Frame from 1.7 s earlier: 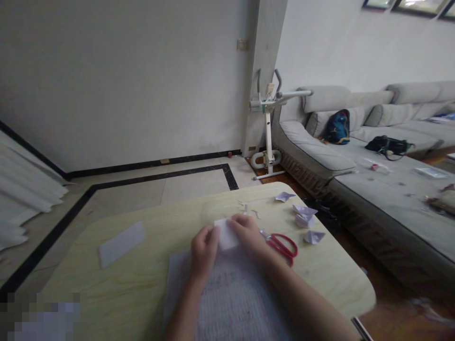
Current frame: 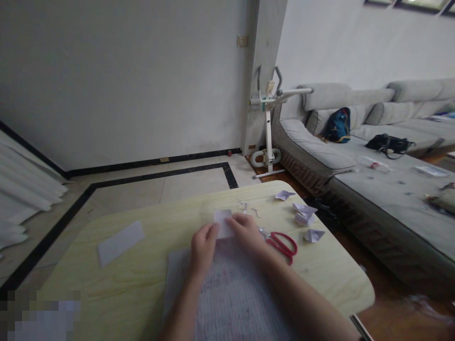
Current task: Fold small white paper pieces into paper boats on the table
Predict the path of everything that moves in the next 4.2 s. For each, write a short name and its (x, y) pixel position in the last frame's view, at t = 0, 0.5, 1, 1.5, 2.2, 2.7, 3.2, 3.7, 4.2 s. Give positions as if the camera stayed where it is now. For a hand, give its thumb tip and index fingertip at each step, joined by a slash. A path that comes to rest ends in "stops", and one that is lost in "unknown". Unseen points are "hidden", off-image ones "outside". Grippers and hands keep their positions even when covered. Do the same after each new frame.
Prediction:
left hand: (219, 225)/(221, 232) (221, 225)/(223, 235) (220, 229)/(220, 246) (221, 230)/(218, 244) (221, 229)/(219, 242) (220, 231)/(217, 247) stops

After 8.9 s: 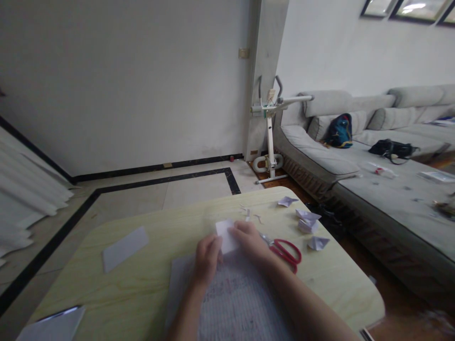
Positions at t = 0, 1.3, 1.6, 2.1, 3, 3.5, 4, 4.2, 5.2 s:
left hand: (221, 238)/(219, 254) (220, 236)/(218, 249) (219, 236)/(218, 245) stops

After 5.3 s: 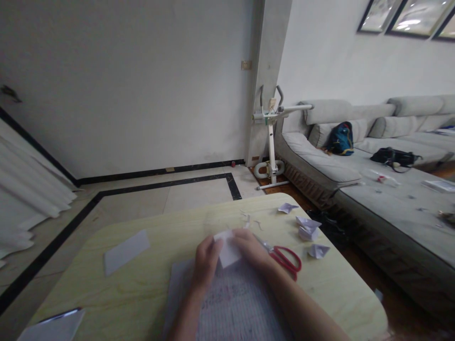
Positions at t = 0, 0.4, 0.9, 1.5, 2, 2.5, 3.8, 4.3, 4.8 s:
small white paper piece: (227, 248) (226, 245) (226, 240) (221, 231) (220, 234) (222, 234) (221, 232) (221, 239) (224, 242)
left hand: (222, 240)/(220, 248) (223, 238)/(222, 245) (221, 237)/(221, 242) (216, 234)/(217, 237) (212, 233)/(214, 235) (208, 233)/(212, 237) (219, 237)/(220, 236) (218, 236)/(220, 236) (213, 232)/(221, 235)
right hand: (229, 241)/(230, 247) (228, 238)/(230, 242) (230, 233)/(233, 237) (229, 235)/(232, 239) (227, 239)/(231, 243) (229, 238)/(233, 241) (222, 249)/(223, 248) (230, 236)/(229, 237) (232, 237)/(231, 235)

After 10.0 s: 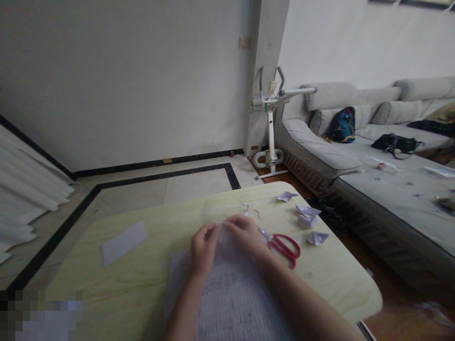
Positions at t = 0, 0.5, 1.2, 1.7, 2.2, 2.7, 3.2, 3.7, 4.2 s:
small white paper piece: (223, 233) (224, 233) (225, 232) (227, 229) (227, 229) (230, 226) (231, 226) (226, 232) (224, 234)
left hand: (220, 226)/(221, 229) (221, 226)/(222, 229) (223, 227)/(224, 233) (224, 228)/(226, 233) (224, 227)/(225, 234) (225, 230)/(226, 242) (227, 232)/(228, 241) (222, 229)/(223, 233) (221, 229)/(221, 231)

